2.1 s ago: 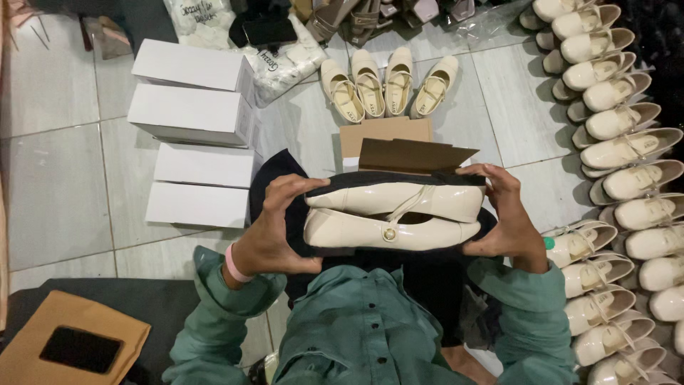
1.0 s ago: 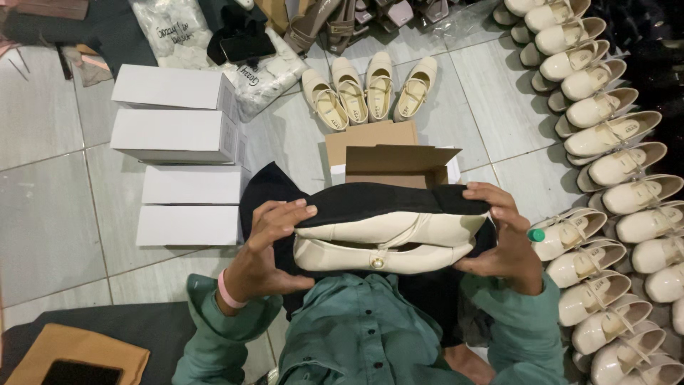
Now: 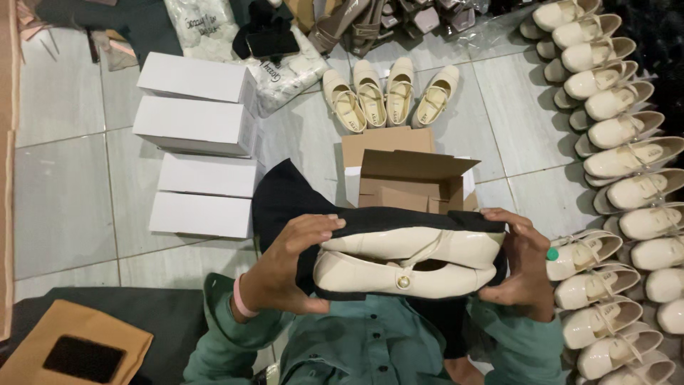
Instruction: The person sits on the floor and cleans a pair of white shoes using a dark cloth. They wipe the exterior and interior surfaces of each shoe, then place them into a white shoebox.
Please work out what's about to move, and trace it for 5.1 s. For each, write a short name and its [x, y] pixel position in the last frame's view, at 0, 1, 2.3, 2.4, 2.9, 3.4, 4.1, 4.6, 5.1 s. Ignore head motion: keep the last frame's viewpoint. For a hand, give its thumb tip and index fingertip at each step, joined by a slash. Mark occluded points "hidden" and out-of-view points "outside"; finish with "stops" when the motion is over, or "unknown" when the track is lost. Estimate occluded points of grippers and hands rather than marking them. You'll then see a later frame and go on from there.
cream Mary Jane shoe: [413, 238] [385, 226] [402, 267] [409, 264] [420, 267] [421, 278] [427, 286] [341, 282] [344, 273]
cream Mary Jane shoe: [403, 279] [403, 257] [407, 236] [414, 230] [423, 229] [425, 235] [435, 238] [335, 259] [345, 247]
left hand: [331, 300]/[327, 236] [326, 254]/[291, 186] [342, 275]/[347, 212] [341, 265]/[350, 205] [340, 273]/[349, 203] [344, 274]/[349, 208] [343, 268]/[352, 219] [307, 306]/[296, 256] [312, 294]/[285, 270]
right hand: [469, 287]/[517, 224] [486, 262]/[495, 201] [452, 294]/[457, 237] [463, 290]/[471, 228] [476, 286]/[490, 219] [488, 299]/[500, 225] [496, 305]/[525, 233] [382, 285]/[388, 238] [390, 273]/[398, 269]

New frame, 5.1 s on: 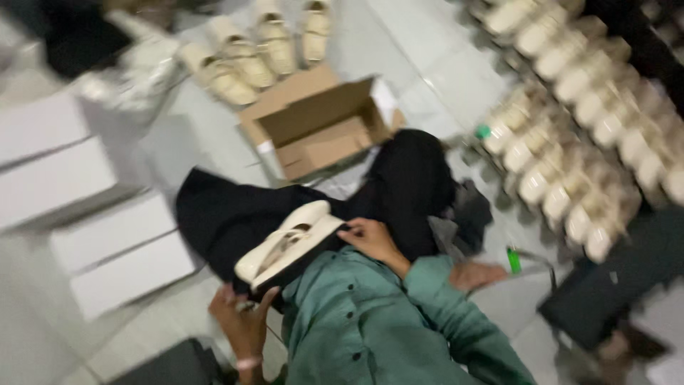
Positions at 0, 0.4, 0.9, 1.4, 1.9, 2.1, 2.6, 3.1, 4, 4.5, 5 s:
cream Mary Jane shoe: [297, 257] [254, 279] [315, 208] [355, 201] [333, 214] [324, 225] [275, 184] [256, 206] [244, 206] stops
cream Mary Jane shoe: [282, 235] [221, 271] stops
green lighter: [514, 260] [514, 260] [514, 260] [514, 260] [481, 257] [467, 256] [427, 253] [291, 279] [308, 242] [309, 238] [309, 235]
left hand: [276, 293]/[236, 286] [241, 300]/[214, 296] [291, 265]/[212, 235] [315, 239]/[244, 199] [296, 256]/[230, 184] [281, 242]/[231, 175] [271, 230]/[179, 204] [269, 238]/[195, 193] [281, 231]/[226, 179] [282, 228]/[225, 182] [284, 224]/[229, 183]
right hand: [341, 234]/[348, 225] [320, 272]/[319, 248] [404, 223]/[397, 192] [471, 217]/[479, 202] [494, 211]/[482, 209] [493, 202]/[477, 204] [437, 232]/[412, 249] [298, 235]/[293, 272] [313, 213]/[317, 244] [316, 210]/[322, 242] [316, 208]/[320, 236]

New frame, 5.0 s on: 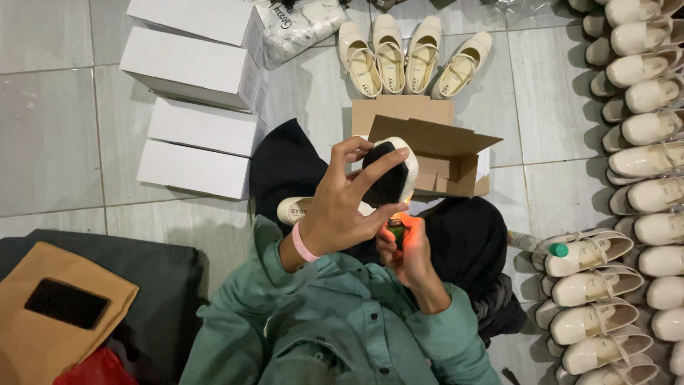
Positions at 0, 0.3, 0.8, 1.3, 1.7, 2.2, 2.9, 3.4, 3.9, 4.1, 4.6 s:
cream Mary Jane shoe: [391, 174] [390, 174] [387, 168] [389, 173] [388, 174] [368, 172] [399, 271] [406, 289] [407, 289] [411, 293] [414, 304]
green lighter: [397, 231] [395, 228] [397, 232] [396, 229] [395, 230] [389, 237] [381, 248] stops
left hand: [407, 210]/[402, 151] [404, 212]/[403, 157] [399, 205]/[392, 149] [396, 205]/[388, 151] [397, 205]/[391, 156] [365, 193]/[335, 117] [381, 265]/[385, 208] [388, 285]/[387, 212] [392, 278]/[380, 197] [391, 284]/[400, 217] [397, 308]/[409, 218]
right hand: [405, 213]/[394, 238] [406, 209]/[391, 236] [404, 209]/[393, 239] [411, 209]/[393, 240] [405, 206]/[393, 236] [374, 244]/[374, 242] [385, 285]/[388, 243] [391, 316]/[388, 298] [406, 287]/[397, 259] [397, 300]/[387, 270] [395, 318]/[381, 285]

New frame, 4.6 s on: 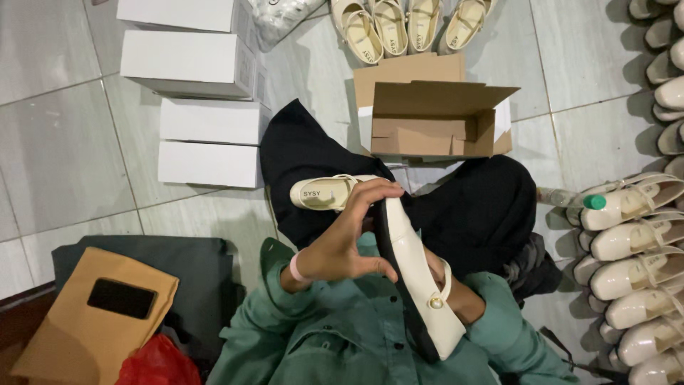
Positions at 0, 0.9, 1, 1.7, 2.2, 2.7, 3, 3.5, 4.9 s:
cream Mary Jane shoe: [418, 278] [418, 279] [417, 277] [418, 276] [428, 266] [430, 266] [430, 266] [427, 272] [404, 183]
left hand: [394, 286]/[397, 192] [398, 284]/[392, 205] [401, 285]/[395, 205] [401, 287]/[399, 199] [413, 277]/[403, 209] [417, 276]/[409, 209] [411, 277]/[408, 210] [412, 283]/[399, 198] [377, 185]/[362, 140]
right hand: [404, 291]/[388, 260] [404, 295]/[390, 259] [404, 293]/[390, 257] [409, 293]/[399, 252] [412, 287]/[410, 239] [409, 284]/[413, 231] [417, 298]/[422, 230] [421, 300]/[412, 245] [388, 187]/[393, 154]

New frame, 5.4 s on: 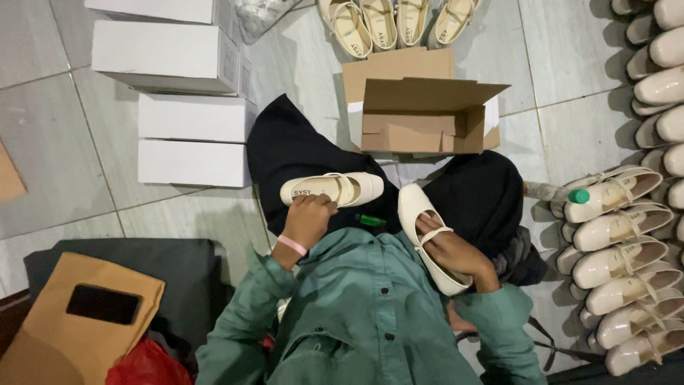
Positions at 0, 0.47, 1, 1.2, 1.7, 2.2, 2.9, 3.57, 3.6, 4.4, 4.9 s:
cream Mary Jane shoe: [432, 240] [389, 224] [351, 194] [350, 195] [339, 193] [344, 207] [317, 199] [317, 199] [317, 198] [419, 147] [449, 127]
cream Mary Jane shoe: [332, 189] [328, 187] [349, 211] [351, 210] [342, 215] [349, 228] [325, 214] [322, 221] [321, 221] [427, 177] [463, 149]
left hand: [333, 212]/[332, 208] [325, 214]/[344, 197] [310, 218]/[325, 166] [318, 225]/[320, 166] [314, 234]/[295, 167] [316, 252]/[307, 193] [297, 254]/[292, 236] [299, 241]/[275, 197] [298, 240]/[275, 197] [354, 193]/[359, 131] [388, 165]/[400, 105]
right hand: [423, 243]/[415, 221] [401, 212]/[383, 203] [387, 170]/[376, 165] [391, 183]/[379, 177] [386, 227]/[369, 181] [388, 234]/[378, 188] [379, 235]/[377, 213] [371, 232]/[351, 195] [370, 233]/[348, 197] [471, 198]/[480, 130] [490, 182]/[506, 114]

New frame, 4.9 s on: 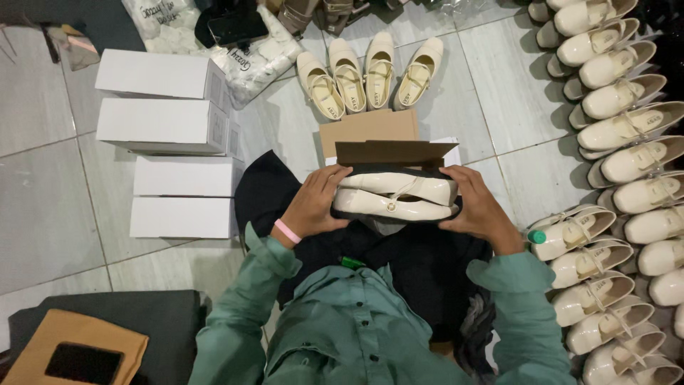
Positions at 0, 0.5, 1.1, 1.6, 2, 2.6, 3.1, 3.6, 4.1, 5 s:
cream Mary Jane shoe: [397, 183] [403, 196] [414, 217] [417, 218] [414, 212] [392, 232] [382, 216] [380, 221] [394, 189] [386, 192]
cream Mary Jane shoe: [392, 209] [399, 227] [409, 254] [409, 258] [406, 252] [398, 203] [408, 184] [407, 191] [398, 170] [388, 174]
left hand: [347, 220]/[350, 168] [343, 236]/[338, 187] [346, 271]/[313, 192] [340, 264]/[311, 204] [340, 260]/[314, 207] [346, 182]/[343, 157] [401, 112]/[376, 127] [387, 120]/[363, 143] [348, 205]/[356, 156] [351, 217]/[355, 161]
right hand: [442, 228]/[443, 169] [454, 240]/[466, 188] [471, 272]/[499, 202] [467, 276]/[513, 214] [461, 265]/[509, 210] [447, 204]/[436, 196] [458, 230]/[408, 230] [459, 234]/[417, 237] [438, 209]/[437, 154] [428, 209]/[423, 160]

